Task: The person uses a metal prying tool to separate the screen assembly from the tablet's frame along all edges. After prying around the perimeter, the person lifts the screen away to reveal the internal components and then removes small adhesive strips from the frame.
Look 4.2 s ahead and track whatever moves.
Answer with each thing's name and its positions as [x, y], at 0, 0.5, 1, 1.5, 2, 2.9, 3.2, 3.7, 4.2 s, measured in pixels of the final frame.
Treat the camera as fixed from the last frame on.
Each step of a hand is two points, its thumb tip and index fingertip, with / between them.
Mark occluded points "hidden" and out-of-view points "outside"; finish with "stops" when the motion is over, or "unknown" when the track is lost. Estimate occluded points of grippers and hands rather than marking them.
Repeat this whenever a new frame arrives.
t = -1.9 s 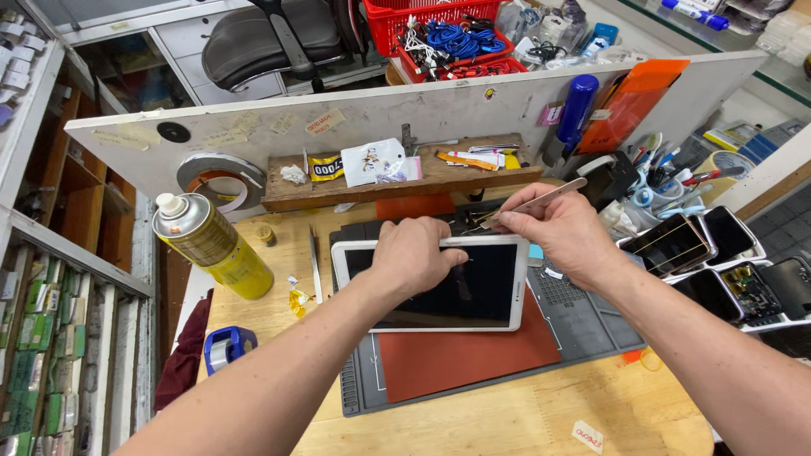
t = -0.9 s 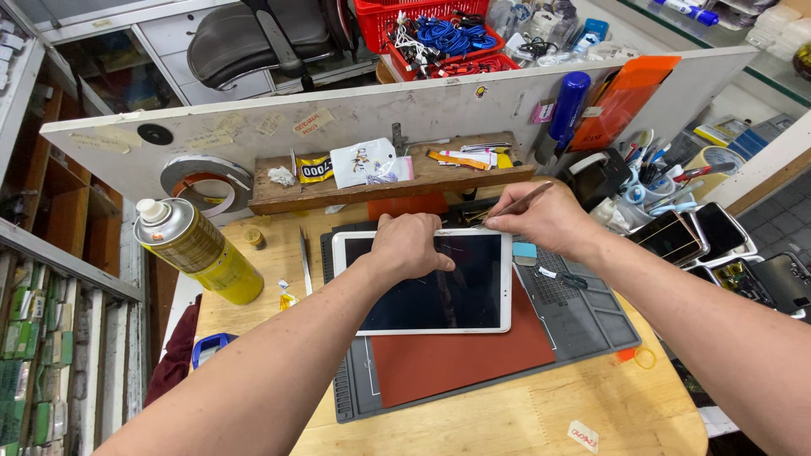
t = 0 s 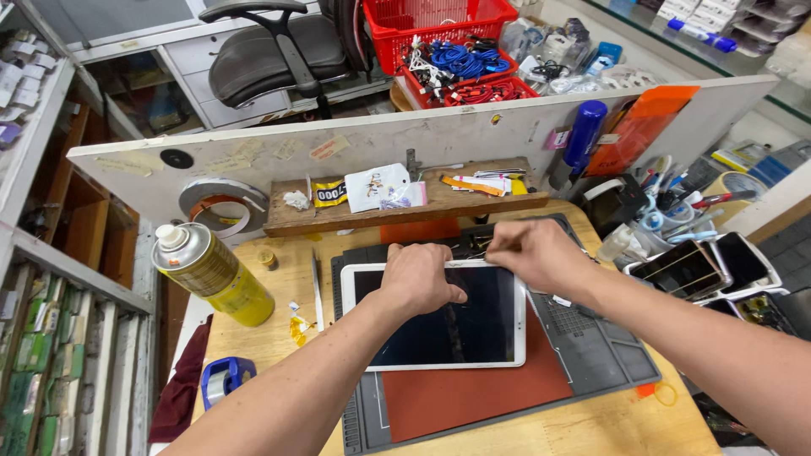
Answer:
white tablet: [435, 314] [437, 323] [438, 324] [436, 322] [438, 322] [438, 330] [442, 336] stops
flat metal prying tool: [497, 247] [530, 240] [556, 218] [485, 238] [481, 251] [475, 241] [482, 255] [478, 252] [482, 269]
left hand: [464, 306]/[445, 271] [452, 309]/[435, 280] [442, 307]/[431, 271] [441, 306]/[429, 274] [441, 305]/[428, 271] [440, 314]/[425, 285] [406, 307]/[376, 281] [387, 274]/[375, 277] [385, 282]/[377, 286]
right hand: [490, 261]/[497, 256] [500, 269]/[507, 266] [521, 229]/[519, 229] [458, 260]/[459, 262] [457, 269]/[460, 267] [445, 264]/[452, 267] [454, 277]/[461, 277] [452, 277]/[459, 277] [452, 286]/[458, 283]

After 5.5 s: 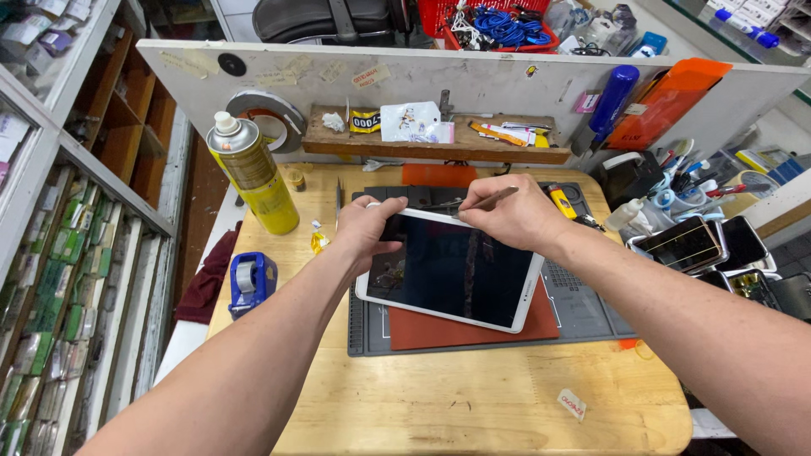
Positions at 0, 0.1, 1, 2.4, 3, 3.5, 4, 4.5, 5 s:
white tablet: [449, 267] [453, 269] [457, 274] [449, 275] [451, 274] [457, 282] [452, 275] stops
flat metal prying tool: [484, 201] [484, 205] [489, 185] [441, 211] [429, 225] [453, 180] [448, 184] [426, 170] [430, 195]
left hand: [405, 199]/[391, 211] [408, 201]/[393, 211] [415, 206]/[396, 217] [410, 201]/[392, 217] [413, 204]/[392, 219] [413, 208]/[395, 219] [386, 192]/[398, 209] stops
right hand: [465, 214]/[468, 213] [465, 216]/[470, 213] [464, 209]/[467, 207] [423, 216]/[431, 214] [417, 223]/[425, 222] [431, 203]/[433, 205] [429, 201]/[429, 201] [407, 188]/[409, 184] [408, 207]/[416, 209]

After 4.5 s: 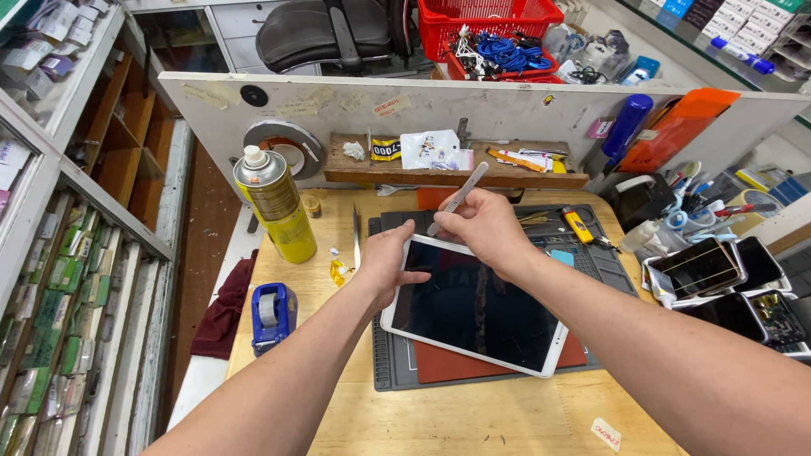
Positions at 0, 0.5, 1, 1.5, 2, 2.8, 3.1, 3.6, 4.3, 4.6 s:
white tablet: [478, 305] [479, 305] [482, 304] [479, 306] [483, 307] [490, 287] [471, 259] [468, 248] [450, 267] [449, 267]
flat metal prying tool: [457, 199] [462, 224] [432, 237] [449, 205] [470, 195] [501, 239] [520, 233] [615, 167] [589, 187] [586, 202]
left hand: [410, 220]/[421, 231] [414, 220]/[419, 234] [414, 222]/[418, 237] [417, 226]/[419, 241] [419, 228]/[418, 242] [424, 232]/[403, 239] [428, 179]/[428, 190] [473, 156]/[462, 168] [463, 170]/[449, 188] [465, 193]/[455, 193]
right hand: [438, 216]/[439, 212] [439, 235]/[447, 236] [426, 237]/[437, 235] [429, 228]/[437, 227] [448, 203]/[450, 204] [488, 256]/[490, 259] [502, 243]/[495, 243] [590, 170]/[581, 170] [565, 186]/[560, 192] [547, 197]/[553, 202]

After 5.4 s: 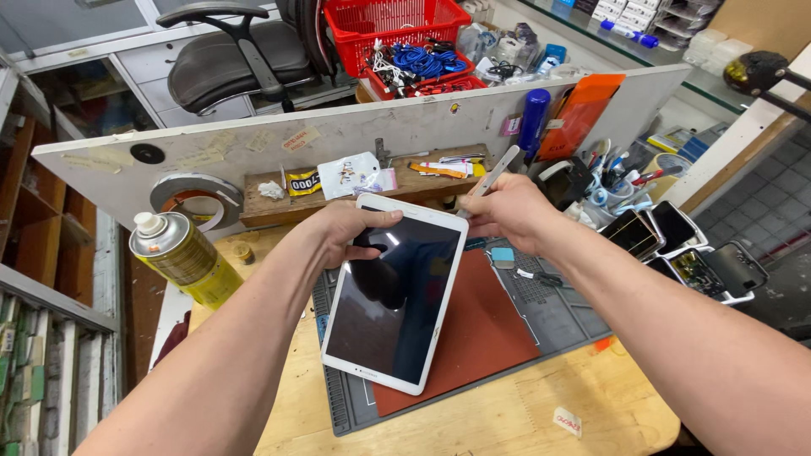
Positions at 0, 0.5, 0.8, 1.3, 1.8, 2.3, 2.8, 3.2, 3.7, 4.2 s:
white tablet: [394, 294] [391, 303] [399, 308] [400, 304] [399, 306] [403, 309] stops
flat metal prying tool: [489, 180] [546, 211] [517, 238] [518, 246] [481, 271] [526, 230] [520, 232] [516, 239] [485, 254] [502, 216]
left hand: [403, 216]/[398, 215] [437, 246]/[432, 240] [451, 248]/[440, 245] [452, 242]/[441, 239] [452, 245]/[441, 243] [456, 248]/[446, 245] [460, 250]/[451, 247] [460, 249]/[451, 245] [456, 254]/[448, 246] [453, 253]/[445, 247]
right hand: [462, 200]/[464, 201] [517, 211]/[510, 217] [493, 240]/[488, 244] [488, 247]/[489, 254] [473, 264]/[483, 269] [497, 239]/[501, 243] [485, 233]/[489, 239] [479, 239]/[486, 246] [468, 246]/[481, 253] [470, 228]/[477, 235]

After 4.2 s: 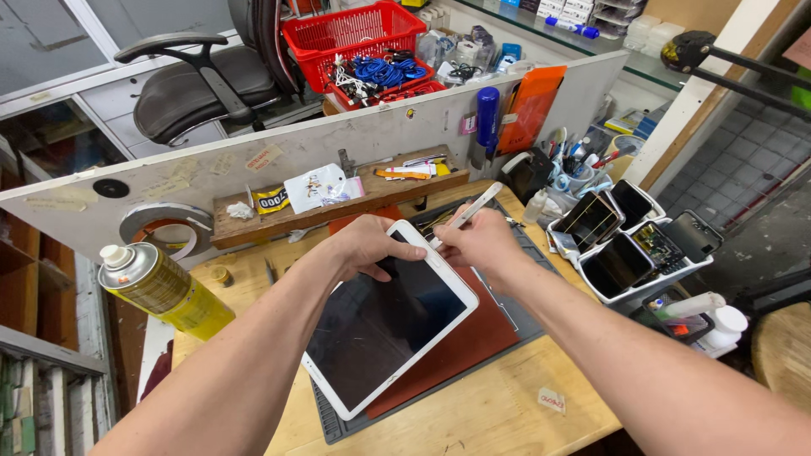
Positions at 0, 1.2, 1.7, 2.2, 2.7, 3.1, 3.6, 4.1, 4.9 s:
white tablet: [383, 318] [392, 322] [389, 322] [390, 320] [398, 331] [395, 326] [381, 301] [383, 302] [387, 306]
flat metal prying tool: [466, 214] [472, 219] [443, 245] [443, 232] [481, 224] [500, 235] [502, 223] [503, 225] [494, 257]
left hand: [423, 254]/[416, 249] [434, 255]/[423, 251] [430, 248]/[420, 246] [428, 250]/[416, 248] [440, 264]/[431, 254] [413, 289]/[405, 275] [428, 275]/[402, 265] [438, 253]/[402, 270] [426, 291]/[409, 261]
right hand: [438, 229]/[445, 235] [438, 223]/[446, 230] [424, 238]/[439, 244] [425, 226]/[432, 231] [450, 231]/[450, 242] [473, 239]/[472, 250] [471, 241]/[467, 239] [470, 246]/[467, 247] [466, 262]/[473, 259]

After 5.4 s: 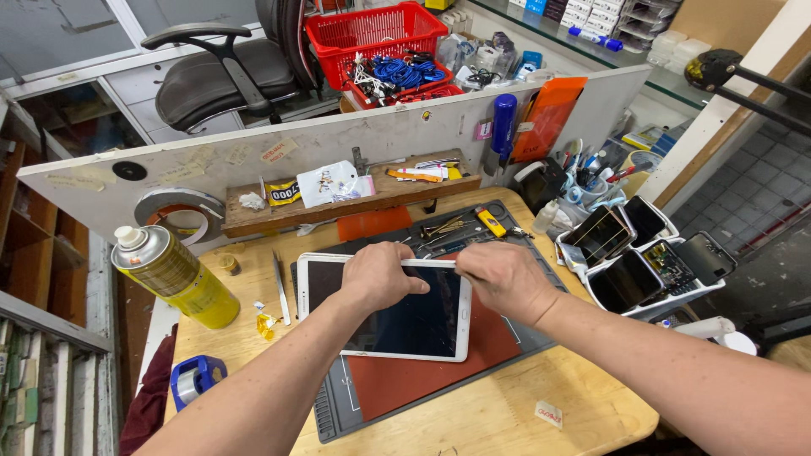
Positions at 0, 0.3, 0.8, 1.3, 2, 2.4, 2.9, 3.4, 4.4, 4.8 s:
white tablet: [385, 307] [384, 308] [391, 310] [387, 316] [375, 296] [373, 289] [385, 287] stops
flat metal prying tool: [470, 274] [464, 266] [497, 238] [510, 235] [497, 235] [510, 247] [522, 249] [519, 250] [482, 269] [492, 225]
left hand: [426, 292]/[410, 259] [425, 292]/[409, 261] [427, 300]/[412, 277] [434, 308]/[409, 286] [405, 264]/[388, 261] [422, 274]/[393, 256] [470, 276]/[438, 264] [468, 274]/[438, 265] [469, 276]/[445, 268] [466, 283]/[445, 267]
right hand: [461, 271]/[466, 268] [456, 267]/[462, 265] [462, 257]/[468, 254] [480, 249]/[480, 244] [465, 231]/[458, 227] [478, 247]/[472, 240] [490, 251]/[488, 250] [486, 254]/[484, 257] [474, 267]/[477, 266] [463, 253]/[470, 252]

